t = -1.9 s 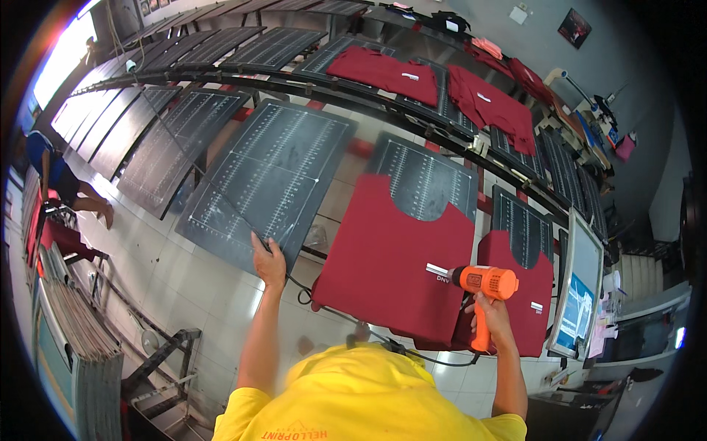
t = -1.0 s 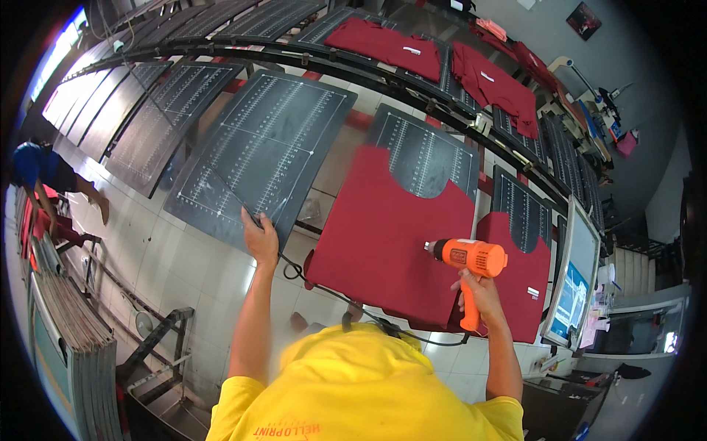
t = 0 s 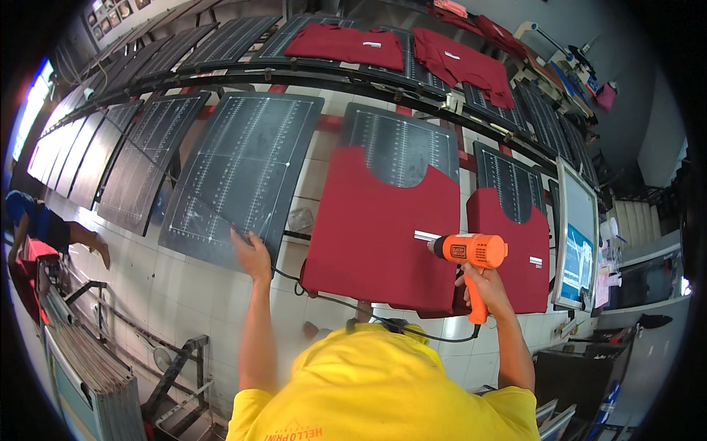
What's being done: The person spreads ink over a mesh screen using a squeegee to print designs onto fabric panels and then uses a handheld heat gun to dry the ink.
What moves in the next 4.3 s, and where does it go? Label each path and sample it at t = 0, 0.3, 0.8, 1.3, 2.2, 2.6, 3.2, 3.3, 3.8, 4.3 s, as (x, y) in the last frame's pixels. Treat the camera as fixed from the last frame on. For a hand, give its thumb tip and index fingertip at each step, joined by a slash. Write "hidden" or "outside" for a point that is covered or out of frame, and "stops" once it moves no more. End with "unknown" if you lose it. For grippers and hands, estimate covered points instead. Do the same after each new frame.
orange heat gun: (472, 252) (481, 257) (479, 247) (463, 238) (478, 251) (454, 239) (483, 256) (501, 256) (564, 272) (562, 265)
black power cord: (299, 284) (300, 286) (296, 283) (289, 281) (278, 277) (280, 274) (305, 291) (311, 294) (341, 313) (375, 317)
left hand: (250, 234)/(233, 225) (249, 234)/(233, 226) (251, 233)/(233, 226) (251, 234)/(235, 226) (236, 236)/(219, 230) (242, 233)/(222, 227) (224, 235)/(214, 230) (218, 241)/(208, 236) (299, 275)/(281, 256) (341, 283)/(323, 263)
right hand: (467, 262)/(464, 267) (475, 265)/(472, 270) (473, 256)/(469, 257) (455, 251)/(451, 253) (471, 262)/(466, 264) (448, 253)/(444, 251) (474, 271)/(469, 269) (495, 270)/(487, 267) (559, 280)/(553, 278) (557, 274)/(552, 272)

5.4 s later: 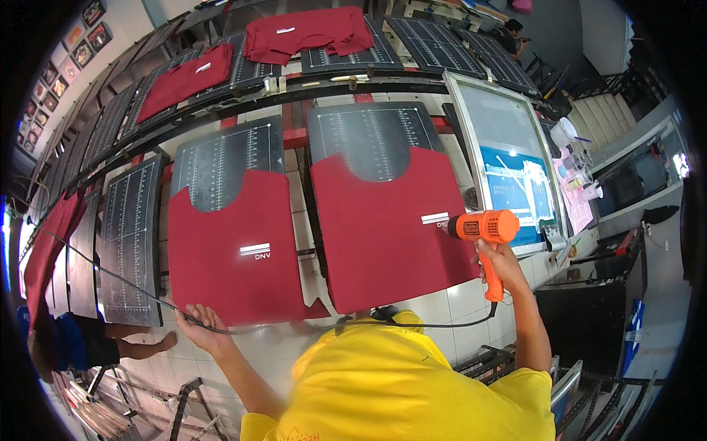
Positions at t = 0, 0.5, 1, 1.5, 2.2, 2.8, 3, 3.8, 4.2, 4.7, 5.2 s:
orange heat gun: (486, 229) (484, 215) (465, 217) (483, 230) (472, 221) (275, 206) (155, 234) (120, 272) stops
black power cord: (232, 332) (231, 329) (232, 328) (231, 328) (240, 335) (154, 384) (149, 391) (159, 378) (158, 366) hidden hidden
left hand: (175, 309)/(169, 295) (171, 306)/(176, 296) (171, 305)/(164, 291) (172, 304)/(167, 290) (167, 309)/(164, 292) (108, 377)/(102, 364) (104, 389)/(100, 382) (136, 384)/(136, 384) (144, 372)/(148, 369) (239, 355)/(245, 355) (316, 339)/(320, 342)
right hand: (480, 238)/(477, 240) (479, 227)/(476, 230) (460, 231)/(459, 232) (478, 240)/(476, 240) (478, 225)/(476, 229) (291, 220)/(291, 210) (169, 253)/(173, 235) (131, 287)/(133, 271) (147, 321)/(135, 299) (277, 294)/(271, 278) (441, 270)/(439, 260)

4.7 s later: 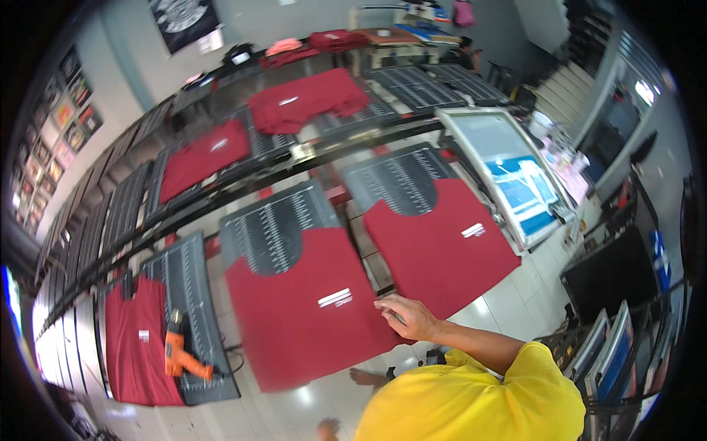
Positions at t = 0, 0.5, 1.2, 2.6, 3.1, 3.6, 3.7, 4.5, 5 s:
aluminium-framed blue mesh screen: (505, 173) (505, 173) (505, 173) (507, 182) (452, 214) stops
left hand: (321, 415)/(327, 413) (408, 366)/(411, 369) (488, 253)/(478, 249) (497, 244)/(489, 246) (426, 313)/(419, 314) (416, 305)/(411, 306) (415, 304)/(410, 305) (409, 307)/(405, 309) (410, 307)/(403, 307)
right hand: (387, 317)/(378, 305) (505, 251)/(502, 243) (577, 206)/(573, 202) (564, 199)/(560, 199) (527, 227)/(523, 224) (522, 223)/(517, 220) (523, 222)/(519, 219) (520, 227)/(516, 224) (518, 228)/(515, 221)

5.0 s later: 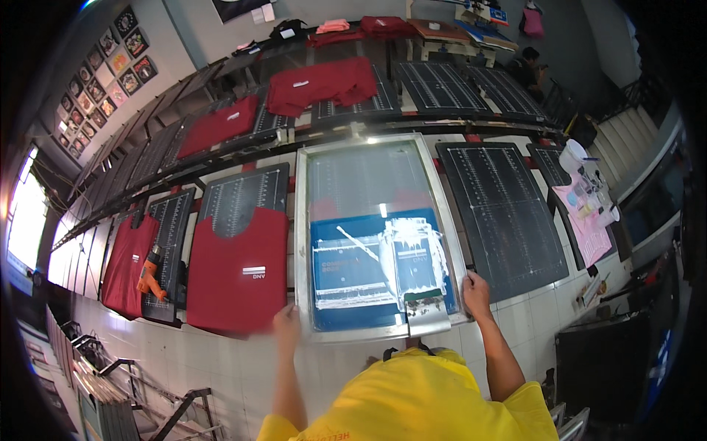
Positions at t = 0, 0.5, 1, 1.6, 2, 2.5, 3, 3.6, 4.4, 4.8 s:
metal squeegee: (426, 312) (427, 305) (416, 241) (418, 248) (427, 315) (427, 315) (427, 315) (425, 316) (418, 304) (411, 247)
left hand: (295, 307)/(294, 304) (394, 348)/(403, 353) (398, 337)/(408, 347) (397, 337)/(405, 347) (396, 339)/(406, 349) (306, 314)/(307, 307) (294, 313)/(293, 309) (322, 322)/(321, 311) (402, 319)/(411, 302) (396, 259)/(405, 245)
right hand: (464, 280)/(467, 270) (445, 320)/(434, 301) (431, 252)/(426, 239) (434, 251)/(426, 240) (441, 334)/(434, 314) (466, 287)/(467, 273) (468, 279)/(464, 271) (447, 327)/(444, 303) (435, 304)/(429, 298) (428, 255)/(422, 245)

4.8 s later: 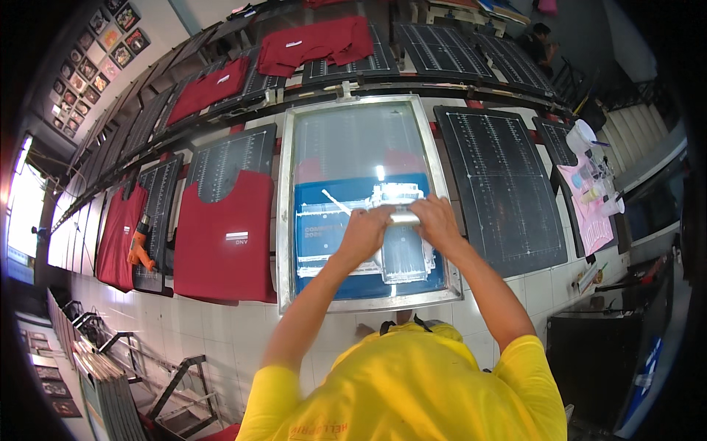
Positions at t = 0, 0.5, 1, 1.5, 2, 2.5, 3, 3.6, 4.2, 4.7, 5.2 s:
aluminium-framed blue mesh screen: (363, 198) (363, 198) (363, 198) (363, 198) (357, 200) (358, 200) (283, 210) (225, 217) (228, 212) (225, 214) (216, 217)
metal squeegee: (401, 215) (404, 242) (405, 218) (409, 280) (416, 290) (416, 290) (416, 290) (416, 290) (416, 290) (416, 290) (242, 288)
left hand: (383, 228)/(394, 213) (389, 255)/(395, 241) (386, 234)/(395, 217) (393, 311)/(400, 295) (295, 276)/(288, 264) (276, 271)/(277, 269) (214, 282)/(216, 276) (175, 276)/(179, 273) (175, 271)/(178, 268) (176, 270)/(178, 270) (222, 317)/(232, 325)
right hand: (419, 226)/(412, 215) (422, 248)/(415, 239) (424, 225)/(418, 216) (420, 306)/(416, 286) (454, 256)/(459, 246) (460, 252)/(456, 259) (398, 277)/(397, 285) (312, 265)/(315, 271) (310, 266)/(313, 267) (304, 267)/(310, 264) (256, 310)/(244, 290)

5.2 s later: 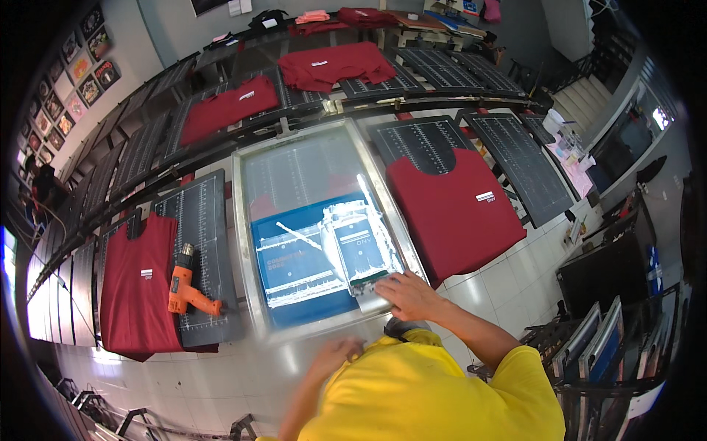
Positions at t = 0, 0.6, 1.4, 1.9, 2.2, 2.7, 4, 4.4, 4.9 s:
metal squeegee: (373, 291) (355, 227) (370, 276) (367, 266) (358, 232) (361, 258) (371, 296) stops
left hand: (348, 336)/(359, 342) (358, 325)/(372, 331) (366, 327)/(375, 324) (355, 280)/(357, 263) (343, 241)/(347, 230) (349, 272)/(351, 256) (283, 309)/(269, 296) (252, 310)/(248, 310) (241, 311)/(244, 314)
right hand: (394, 309)/(381, 291) (369, 235)/(363, 223) (390, 282)/(380, 271) (381, 264)/(377, 260) (375, 232)/(368, 230) (377, 254)/(371, 251) (410, 271)/(413, 260) (415, 260)/(412, 260) (430, 268)/(423, 274)

